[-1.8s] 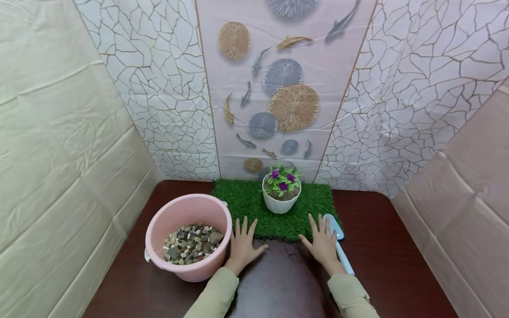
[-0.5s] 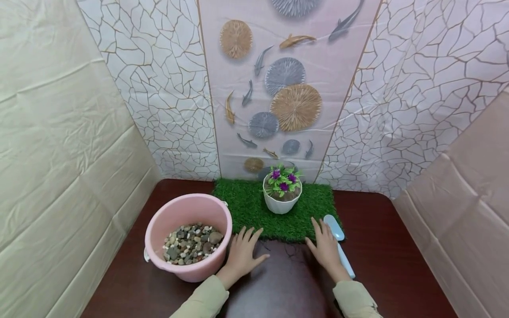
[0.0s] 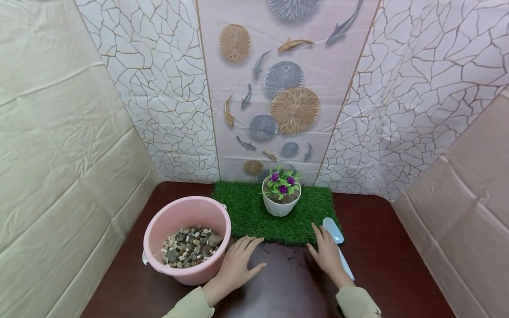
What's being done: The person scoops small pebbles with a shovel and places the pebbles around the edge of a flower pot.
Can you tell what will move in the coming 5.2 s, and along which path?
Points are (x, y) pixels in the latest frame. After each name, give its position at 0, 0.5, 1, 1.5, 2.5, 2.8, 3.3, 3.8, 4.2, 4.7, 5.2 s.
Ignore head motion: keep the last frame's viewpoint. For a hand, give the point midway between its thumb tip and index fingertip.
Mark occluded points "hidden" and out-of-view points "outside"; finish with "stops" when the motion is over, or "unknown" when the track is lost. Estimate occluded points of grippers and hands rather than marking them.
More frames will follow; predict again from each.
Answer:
pink plastic bucket of pebbles: (188, 239) (188, 239) (188, 239) (188, 239) (188, 239) (188, 239) (188, 239) (188, 239) (198, 242) (214, 246) (234, 252)
left hand: (270, 249) (267, 251) (239, 238) (193, 215) (157, 208) (163, 213) (166, 213) (165, 213) (174, 215) (189, 219) (205, 223)
right hand: (314, 232) (316, 236) (321, 241) (326, 244) (339, 246) (342, 247) (343, 253) (340, 251) (343, 251) (345, 251) (346, 254)

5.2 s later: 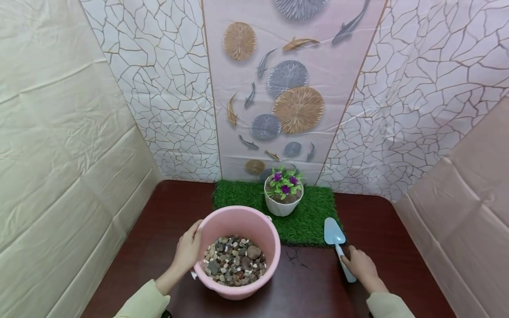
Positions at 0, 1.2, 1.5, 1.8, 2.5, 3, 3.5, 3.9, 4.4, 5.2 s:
pink plastic bucket of pebbles: (236, 252) (277, 258) stops
light blue garden shovel: (337, 246) (338, 246) (337, 246) (337, 246) (340, 243) (340, 237) (346, 229) (350, 220) (345, 207) (313, 221)
left hand: (207, 223) (245, 226) (249, 226) (249, 227) (249, 230) (246, 231) (248, 231) (247, 234) stops
right hand: (348, 255) (349, 259) (347, 262) (346, 261) (355, 256) (357, 249) (362, 238) (368, 229) (367, 213) (337, 225)

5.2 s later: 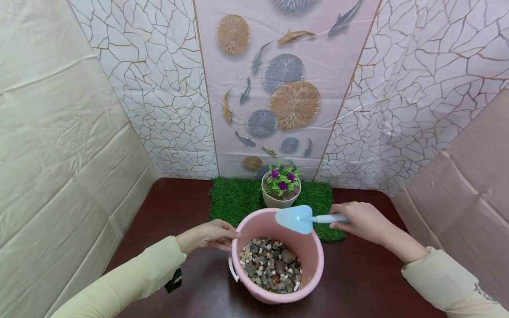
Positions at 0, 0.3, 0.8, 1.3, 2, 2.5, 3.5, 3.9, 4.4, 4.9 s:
light blue garden shovel: (310, 219) (297, 235) (285, 248) (280, 250) (272, 254) (274, 251) (280, 241) (286, 239) (294, 231) (303, 221)
scoop of small cream pebbles: hidden hidden hidden hidden hidden (251, 255) (254, 244) (260, 241) (268, 233) (277, 219)
right hand: (335, 222) (321, 234) (308, 243) (301, 244) (292, 250) (293, 248) (303, 238) (308, 235) (317, 229) (326, 219)

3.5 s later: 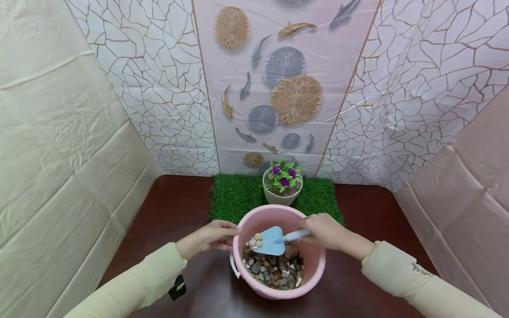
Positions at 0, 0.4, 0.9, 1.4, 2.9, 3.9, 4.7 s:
light blue garden shovel: (282, 238) (287, 236) (295, 228) (305, 218) (325, 196) (316, 188) (308, 182)
scoop of small cream pebbles: (255, 241) (261, 238) (269, 230) (278, 216) (302, 190) (296, 184) hidden
right hand: (304, 235) (309, 232) (319, 226) (328, 216) (345, 197) (333, 191) (323, 182)

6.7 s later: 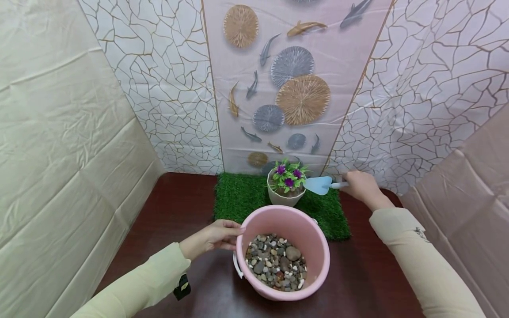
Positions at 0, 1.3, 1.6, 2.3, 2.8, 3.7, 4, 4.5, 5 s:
light blue garden shovel: (328, 185) (321, 193) (312, 196) (296, 225) (288, 236) (281, 233) (280, 234) (282, 236) (281, 244)
right hand: (346, 187) (343, 193) (335, 197) (319, 222) (310, 230) (300, 226) (300, 226) (301, 231) (302, 235)

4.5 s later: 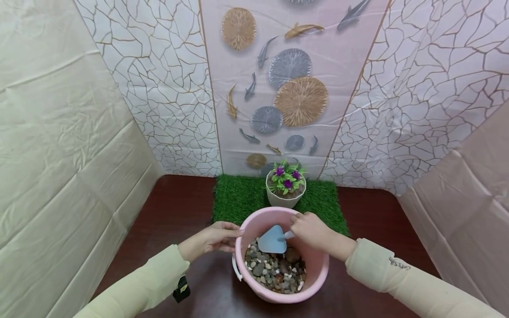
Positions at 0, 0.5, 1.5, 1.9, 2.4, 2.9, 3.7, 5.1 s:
light blue garden shovel: (281, 238) (279, 245) (275, 246) (273, 246) (280, 240) (285, 234) (300, 217) (326, 200)
scoop of gray and beige pebbles: hidden hidden (255, 252) (250, 253) (256, 247) (260, 242) (273, 221) (302, 199)
right hand: (300, 232) (300, 237) (297, 240) (294, 241) (301, 235) (306, 230) (321, 214) (346, 200)

